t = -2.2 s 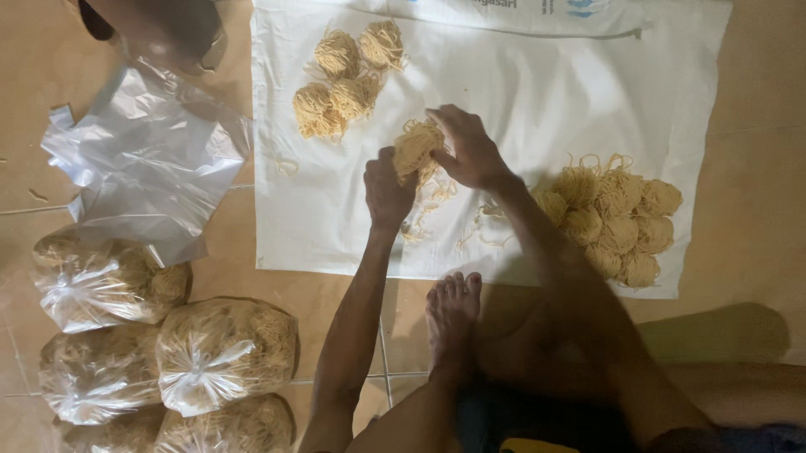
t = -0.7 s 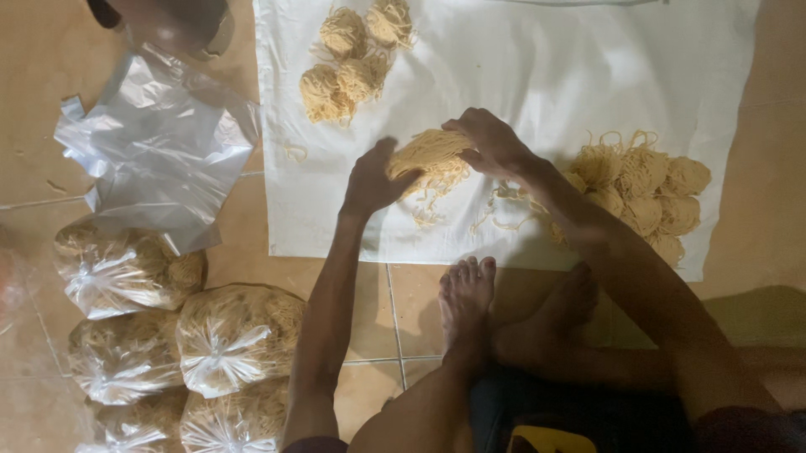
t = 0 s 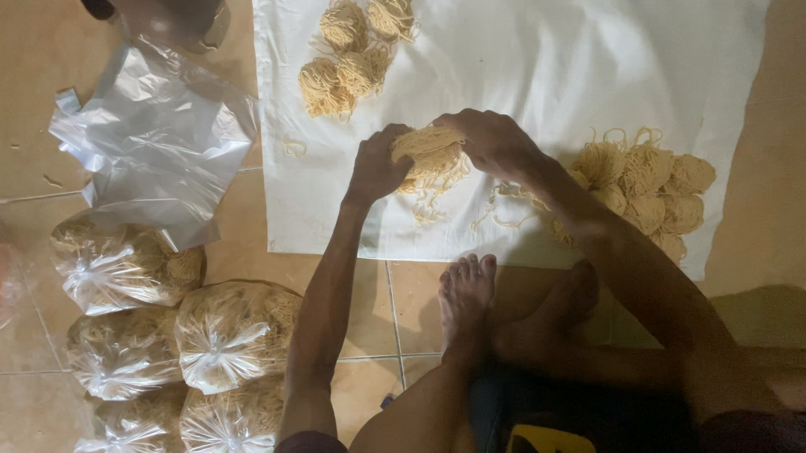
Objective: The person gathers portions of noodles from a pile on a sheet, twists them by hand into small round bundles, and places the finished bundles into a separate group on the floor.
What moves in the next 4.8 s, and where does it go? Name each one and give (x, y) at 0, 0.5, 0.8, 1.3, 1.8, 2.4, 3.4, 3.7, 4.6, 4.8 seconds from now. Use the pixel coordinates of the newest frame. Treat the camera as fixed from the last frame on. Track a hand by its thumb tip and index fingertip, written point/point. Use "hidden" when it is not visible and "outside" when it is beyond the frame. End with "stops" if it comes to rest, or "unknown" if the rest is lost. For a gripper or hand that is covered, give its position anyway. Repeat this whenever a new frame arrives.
handful of yellow noodles: (428, 148) (431, 153) (434, 154) (437, 159) (431, 164) (443, 155) (401, 149) (408, 164) (427, 161) (437, 163)
left hand: (413, 165)/(413, 136) (401, 178)/(405, 151) (398, 186)/(402, 148) (446, 205)/(428, 131) (433, 191)/(420, 161) (458, 199)/(427, 139) (416, 126)/(402, 106) (406, 131)/(404, 103) (453, 143)/(428, 108) (461, 157)/(438, 104)
right hand: (465, 146)/(442, 128) (475, 150)/(449, 130) (484, 146)/(457, 130) (459, 193)/(430, 120) (444, 171)/(421, 152) (480, 158)/(433, 122) (411, 160)/(408, 142) (426, 165)/(420, 114) (438, 179)/(409, 121) (433, 176)/(425, 143)

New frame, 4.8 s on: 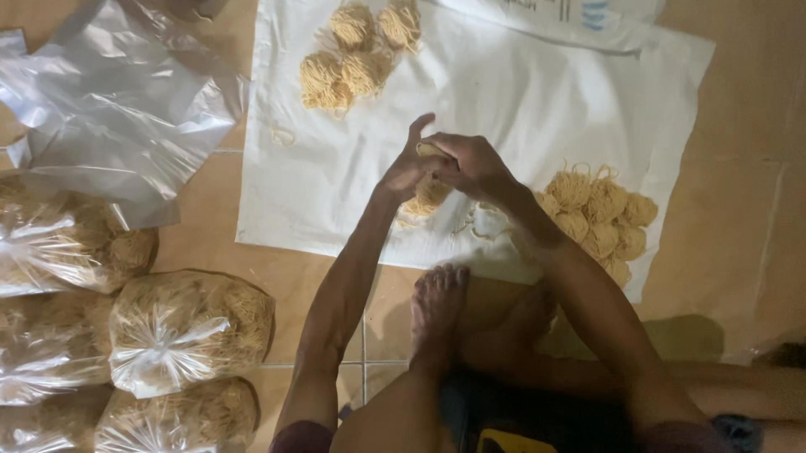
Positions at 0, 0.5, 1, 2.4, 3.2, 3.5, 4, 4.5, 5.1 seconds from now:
handful of yellow noodles: (431, 170) (433, 182) (439, 175) (442, 183) (439, 187) (437, 189) (436, 198) (436, 190) (438, 180)
left hand: (454, 167)/(436, 115) (456, 155)/(447, 123) (449, 148)/(450, 121) (453, 172)/(449, 153) (449, 175)/(447, 145) (448, 172)/(454, 146) (448, 197)/(461, 175) (454, 203)/(450, 160) (461, 185)/(454, 171)
right hand: (428, 181)/(423, 149) (416, 177)/(421, 157) (435, 151)/(428, 151) (442, 177)/(427, 160) (431, 200)/(418, 161) (426, 203)/(421, 161) (423, 210)/(413, 172) (430, 225)/(432, 186) (446, 173)/(436, 158)

